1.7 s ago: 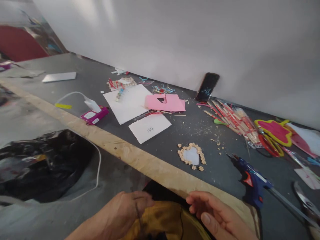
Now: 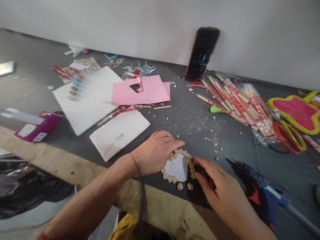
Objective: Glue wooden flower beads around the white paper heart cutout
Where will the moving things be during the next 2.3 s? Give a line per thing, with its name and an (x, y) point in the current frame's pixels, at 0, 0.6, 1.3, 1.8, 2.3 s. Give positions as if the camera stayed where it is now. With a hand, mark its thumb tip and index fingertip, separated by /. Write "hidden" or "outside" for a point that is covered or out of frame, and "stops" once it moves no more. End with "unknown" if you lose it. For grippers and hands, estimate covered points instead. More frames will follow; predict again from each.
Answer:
heart-shaped ring of wooden flower beads: (178, 165) (178, 166) (177, 166) (183, 168) (183, 169)
left hand: (171, 151)/(184, 144) (175, 154)/(184, 145) (173, 151)/(185, 146) (184, 167)/(192, 163) (180, 163)/(192, 161)
right hand: (201, 172)/(194, 161) (201, 172)/(191, 161) (200, 174)/(192, 162) (198, 183)/(197, 178) (198, 180)/(196, 177)

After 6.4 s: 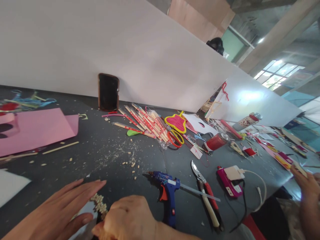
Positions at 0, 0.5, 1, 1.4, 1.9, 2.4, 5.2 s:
right hand: (88, 239)/(109, 237) (96, 230)/(117, 232) (106, 222)/(122, 230) (119, 198)/(122, 210) (118, 194)/(112, 187) (101, 209)/(107, 172) unknown

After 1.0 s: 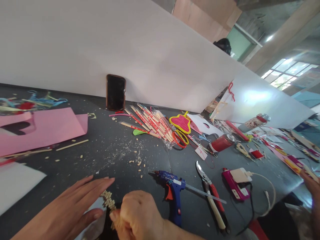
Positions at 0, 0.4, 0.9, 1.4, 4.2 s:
right hand: (116, 218)/(130, 227) (127, 196)/(130, 208) (126, 192)/(121, 185) (111, 206)/(116, 171) unknown

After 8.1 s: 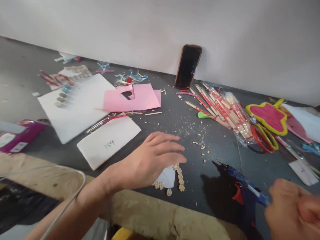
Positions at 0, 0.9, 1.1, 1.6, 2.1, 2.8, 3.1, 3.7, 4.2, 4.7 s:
heart-shaped ring of wooden flower beads: (169, 175) (177, 176) (177, 175) (176, 176) (173, 172) (172, 172) (169, 174) (162, 171) (161, 174) (164, 181)
left hand: (167, 159)/(180, 162) (179, 175)/(182, 174) (177, 173)/(181, 176) (177, 171)/(181, 174) (177, 174)/(180, 176) (174, 172)/(181, 176) (166, 163)/(181, 165) (160, 158)/(171, 153) (165, 164)/(169, 156) (177, 178)/(179, 175)

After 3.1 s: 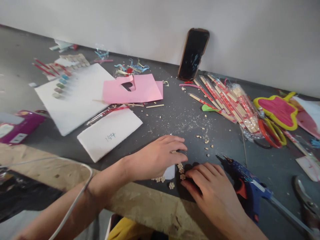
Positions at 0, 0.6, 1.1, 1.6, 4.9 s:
heart-shaped ring of wooden flower beads: (173, 168) (166, 164) (164, 167) (167, 174) (163, 170)
left hand: (169, 157)/(185, 159) (163, 152)/(174, 147) (168, 157)/(172, 150) (180, 172)/(182, 169) (180, 162)/(180, 163)
right hand: (185, 178)/(187, 178) (184, 177)/(184, 169) (184, 176)/(183, 170) (216, 195)/(213, 184) unknown

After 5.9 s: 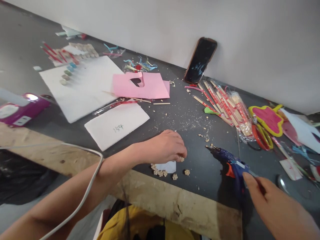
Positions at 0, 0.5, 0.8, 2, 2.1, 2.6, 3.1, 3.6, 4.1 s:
heart-shaped ring of wooden flower beads: (166, 164) (165, 164) (165, 164) (164, 164) (165, 164) (165, 167) (164, 166) (163, 157) (163, 156)
white paper heart cutout: (166, 167) (166, 167) (166, 167) (166, 167) (166, 167) (166, 167) (166, 167) (166, 167) (163, 158)
left hand: (182, 158)/(182, 159) (181, 158)/(180, 159) (181, 158)/(180, 159) (181, 159)/(180, 159) (181, 159)/(180, 159) (176, 163)/(177, 163) (174, 159)/(180, 162) (159, 144)/(166, 135) (151, 145)/(162, 139)
right hand: (244, 177)/(249, 187) (186, 175)/(189, 169) (189, 173)/(185, 168) (186, 178)/(185, 168) (180, 180)/(182, 170) (181, 172)/(182, 169) (180, 173)/(181, 170) (180, 181)/(187, 170) (172, 157)/(178, 150)

